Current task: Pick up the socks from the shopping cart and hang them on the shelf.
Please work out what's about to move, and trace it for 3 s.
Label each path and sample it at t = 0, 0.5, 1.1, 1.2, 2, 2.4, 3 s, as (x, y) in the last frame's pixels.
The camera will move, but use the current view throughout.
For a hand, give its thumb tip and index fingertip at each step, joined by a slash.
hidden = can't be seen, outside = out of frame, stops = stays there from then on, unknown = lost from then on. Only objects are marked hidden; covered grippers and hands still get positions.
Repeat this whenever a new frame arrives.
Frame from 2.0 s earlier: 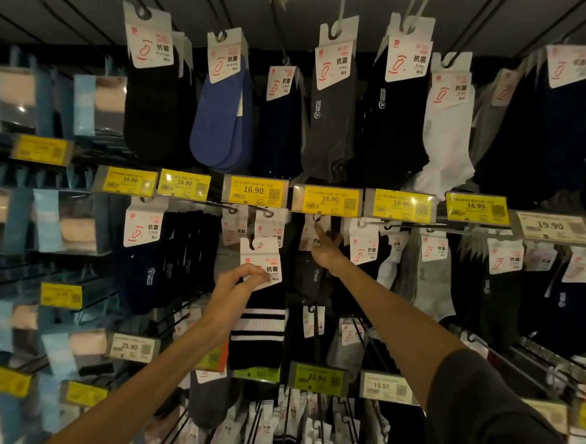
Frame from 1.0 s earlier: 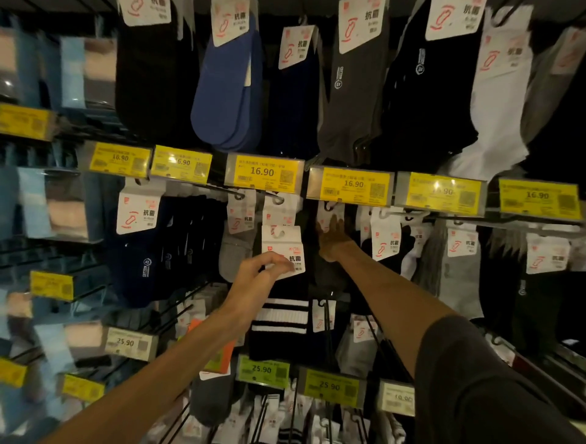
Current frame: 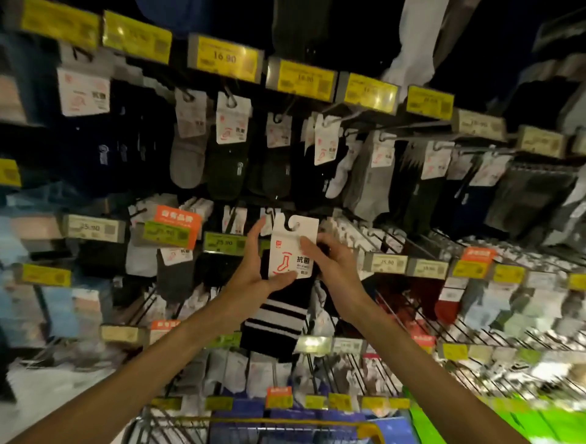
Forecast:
black socks with white stripes: (282, 293) (309, 433) outside outside (302, 402) (307, 385) (305, 378)
left hand: (292, 271)/(270, 213) (317, 405)/(302, 353) (323, 441)/(306, 395) (317, 435)/(304, 396) (305, 390)/(301, 377) (302, 368)/(302, 376) (298, 358)/(298, 367)
right hand: (304, 234)/(297, 235) (325, 380)/(320, 375) (333, 408)/(328, 407) (324, 405)/(319, 403) (307, 363)/(306, 371) (311, 357)/(308, 356) (308, 357)/(306, 352)

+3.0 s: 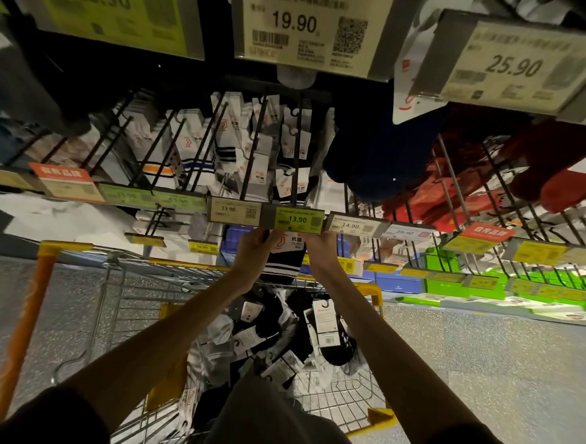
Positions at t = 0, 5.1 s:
black socks with white stripes: (286, 255) (280, 167)
right hand: (296, 230)/(292, 224) (267, 385)/(264, 374)

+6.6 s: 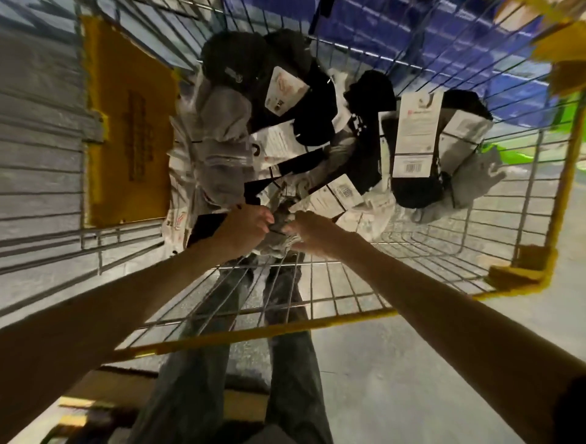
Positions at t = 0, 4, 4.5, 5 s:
light gray socks: (277, 234) hidden hidden (287, 225)

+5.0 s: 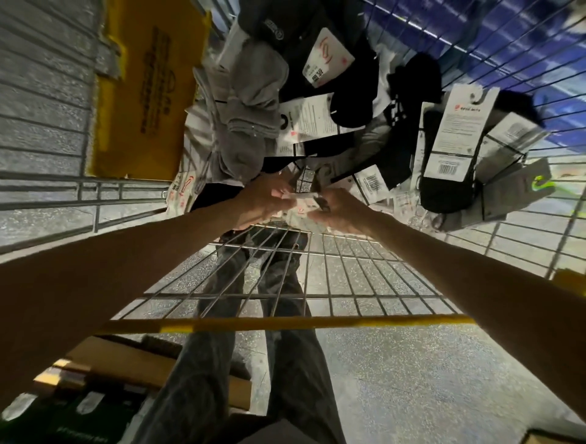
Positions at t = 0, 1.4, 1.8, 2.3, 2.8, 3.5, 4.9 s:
light gray socks: (302, 211) (326, 174) (317, 159) (300, 159) (274, 122) (285, 131) (342, 72)
black socks with white stripes: (380, 174) (380, 174) (380, 174) (362, 185) (410, 152) (336, 139) (375, 137)
black socks with white stripes: (455, 151) (455, 151) (455, 151) (455, 151) (455, 151) (455, 151) (432, 140)
left hand: (296, 206)/(291, 196) (360, 145)/(352, 126) (352, 143)/(336, 140) (321, 144)/(313, 134) (283, 91)/(271, 83) (306, 92)/(309, 101) (376, 109)/(358, 83)
right hand: (309, 218)/(305, 206) (371, 129)/(364, 139) (382, 103)/(357, 123) (365, 198)/(346, 172) (393, 172)/(376, 156) (331, 121)/(338, 115) (458, 116)/(451, 109)

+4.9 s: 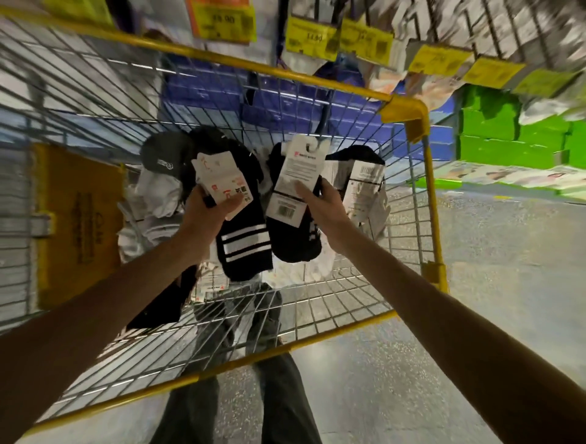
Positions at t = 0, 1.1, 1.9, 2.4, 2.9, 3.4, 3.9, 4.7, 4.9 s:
black socks with white stripes: (297, 201) (152, 241) hidden (9, 65) outside outside outside outside outside
left hand: (240, 198)/(227, 184) (126, 131)/(120, 95) unknown
right hand: (296, 185)/(298, 179) (112, 135)/(145, 63) unknown

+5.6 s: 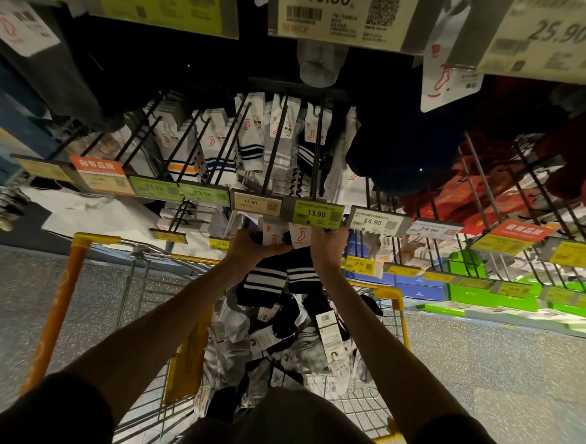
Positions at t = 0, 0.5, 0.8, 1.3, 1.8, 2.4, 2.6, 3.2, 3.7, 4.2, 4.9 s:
black socks with white stripes: (266, 268) (261, 266) (259, 264) (266, 264) (263, 271) (267, 283) (264, 287) (270, 286) (275, 280) (283, 284) (298, 289)
black socks with white stripes: (303, 256) (299, 255) (297, 254) (308, 234) (297, 175) (310, 176) stops
left hand: (289, 251)/(277, 238) (286, 249)/(275, 232) (284, 247)/(273, 233) (284, 236)/(273, 232) (281, 250)/(273, 241) (286, 258)/(279, 248) (285, 264)/(277, 251) (288, 257)/(280, 251) (292, 256)/(284, 247) (293, 245)/(290, 250) (287, 248)/(282, 260)
right hand: (320, 222)/(316, 225) (318, 223)/(313, 228) (317, 222)/(315, 225) (315, 219)/(320, 211) (306, 230)/(305, 233) (317, 250)/(342, 219) (310, 247)/(343, 215) (310, 195)/(324, 211) (317, 200)/(327, 213) (283, 264)/(305, 247) (304, 252)/(309, 245)

